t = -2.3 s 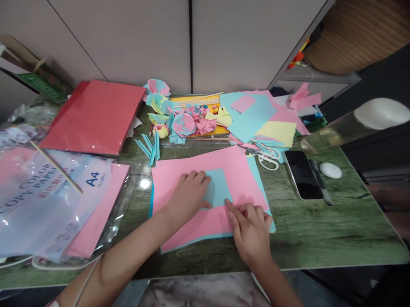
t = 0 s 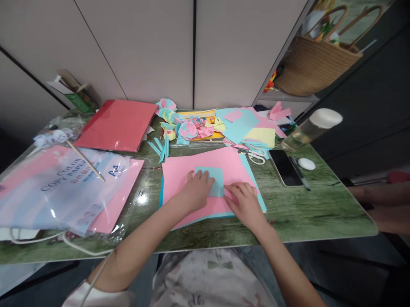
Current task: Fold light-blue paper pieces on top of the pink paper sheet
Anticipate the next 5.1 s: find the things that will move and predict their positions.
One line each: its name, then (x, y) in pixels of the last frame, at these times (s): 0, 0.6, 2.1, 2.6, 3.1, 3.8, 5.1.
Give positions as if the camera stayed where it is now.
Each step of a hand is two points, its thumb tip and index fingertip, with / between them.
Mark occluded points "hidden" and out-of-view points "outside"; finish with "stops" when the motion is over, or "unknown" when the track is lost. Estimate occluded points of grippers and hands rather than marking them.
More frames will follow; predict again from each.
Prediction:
light-blue folded paper piece: (211, 182) (215, 175) (218, 186) (225, 184) (219, 182) (214, 179) (212, 186)
left hand: (203, 194)/(213, 181) (213, 181)/(211, 190) (215, 171)/(218, 175) (209, 172)/(213, 175) (216, 167)/(218, 169) (208, 163)/(207, 167) (210, 170)/(210, 174)
right hand: (228, 197)/(225, 188) (227, 183)/(222, 180) (223, 170)/(223, 174) (229, 168)/(229, 173) (227, 167)/(226, 171) (237, 174)/(231, 163) (228, 181)/(222, 172)

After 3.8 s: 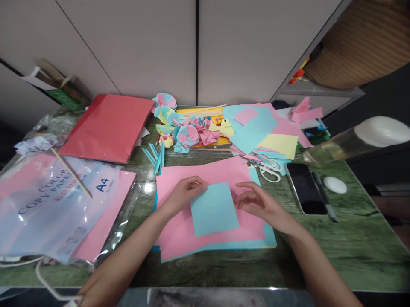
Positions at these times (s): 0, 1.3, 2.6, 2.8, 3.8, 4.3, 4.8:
left hand: (207, 187)/(207, 191) (210, 194)/(210, 197) (208, 214)/(213, 204) (209, 238)/(211, 212) (205, 222)/(208, 207) (205, 232)/(208, 215) (206, 232)/(208, 216)
right hand: (244, 206)/(237, 187) (232, 210)/(224, 202) (222, 231)/(214, 219) (226, 232)/(218, 214) (224, 210)/(217, 194) stops

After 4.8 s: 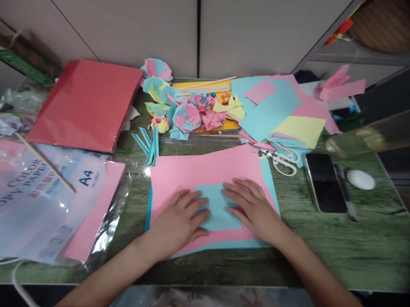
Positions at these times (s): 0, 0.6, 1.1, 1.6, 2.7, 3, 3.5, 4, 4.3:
left hand: (208, 235)/(210, 215) (207, 237)/(212, 213) (206, 217)/(209, 206) (199, 204)/(201, 190) (222, 231)/(223, 200) (222, 231)/(223, 201) unknown
right hand: (231, 210)/(223, 193) (232, 212)/(224, 194) (234, 236)/(228, 203) (235, 197)/(235, 189) (227, 216)/(222, 195) stops

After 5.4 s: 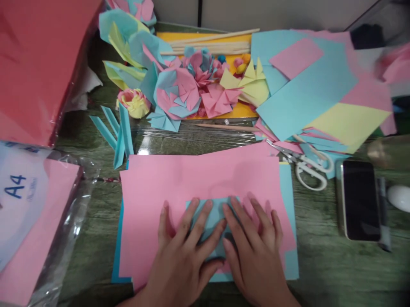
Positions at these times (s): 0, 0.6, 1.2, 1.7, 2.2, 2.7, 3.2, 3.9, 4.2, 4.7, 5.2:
light-blue folded paper piece: (215, 225) (215, 235) (211, 235) (212, 238) (212, 236) (218, 234) (215, 234) (217, 241) (234, 251) (220, 246) (225, 238)
left hand: (223, 260)/(226, 224) (204, 274)/(214, 231) (190, 248)/(197, 235) (205, 238)/(206, 217) (204, 237)/(206, 216) (192, 243)/(214, 235) (175, 251)/(194, 236) (191, 246)/(197, 233) (195, 245)/(202, 240) outside (216, 276)/(216, 235)
right hand: (227, 238)/(223, 209) (229, 234)/(225, 209) (228, 235)/(224, 211) (227, 239)/(224, 213) (232, 256)/(217, 234) (257, 258)/(238, 234) (256, 256)/(238, 234) (252, 262)/(244, 237) (292, 299)/(323, 261) (249, 274)/(226, 255) (245, 260)/(234, 239)

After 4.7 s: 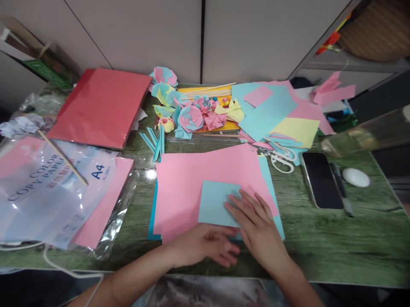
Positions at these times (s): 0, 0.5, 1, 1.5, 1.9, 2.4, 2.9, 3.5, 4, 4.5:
light-blue folded paper piece: (221, 204) (224, 201) (224, 191) (219, 190) (220, 191) (222, 192) stops
left hand: (235, 250)/(244, 241) (219, 224)/(218, 199) (211, 194)/(210, 193) (212, 214)/(219, 200) (218, 222)/(218, 199) stops
right hand: (241, 221)/(224, 206) (239, 216)/(231, 203) (243, 200)/(245, 188) (225, 213)/(221, 194) (225, 213)/(222, 194) (226, 205)/(224, 195) stops

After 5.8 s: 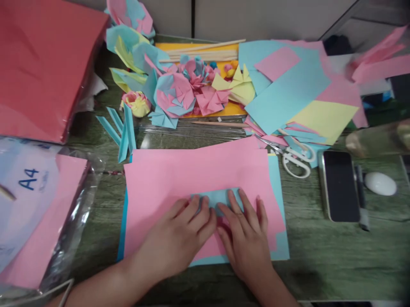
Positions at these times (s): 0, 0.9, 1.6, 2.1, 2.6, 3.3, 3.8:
light-blue folded paper piece: (217, 203) (220, 206) (218, 205) (218, 206) (216, 205) (214, 216) (213, 237)
left hand: (203, 234)/(212, 216) (212, 221)/(216, 204) (193, 232)/(208, 224) (182, 243)/(200, 227) (183, 240)/(200, 226) (194, 230)/(195, 225) (212, 231)/(211, 224)
right hand: (219, 224)/(219, 207) (228, 241)/(214, 220) (250, 237)/(235, 216) (236, 245)/(225, 221) (260, 237)/(244, 217) (232, 235)/(223, 225) (221, 221)/(218, 219)

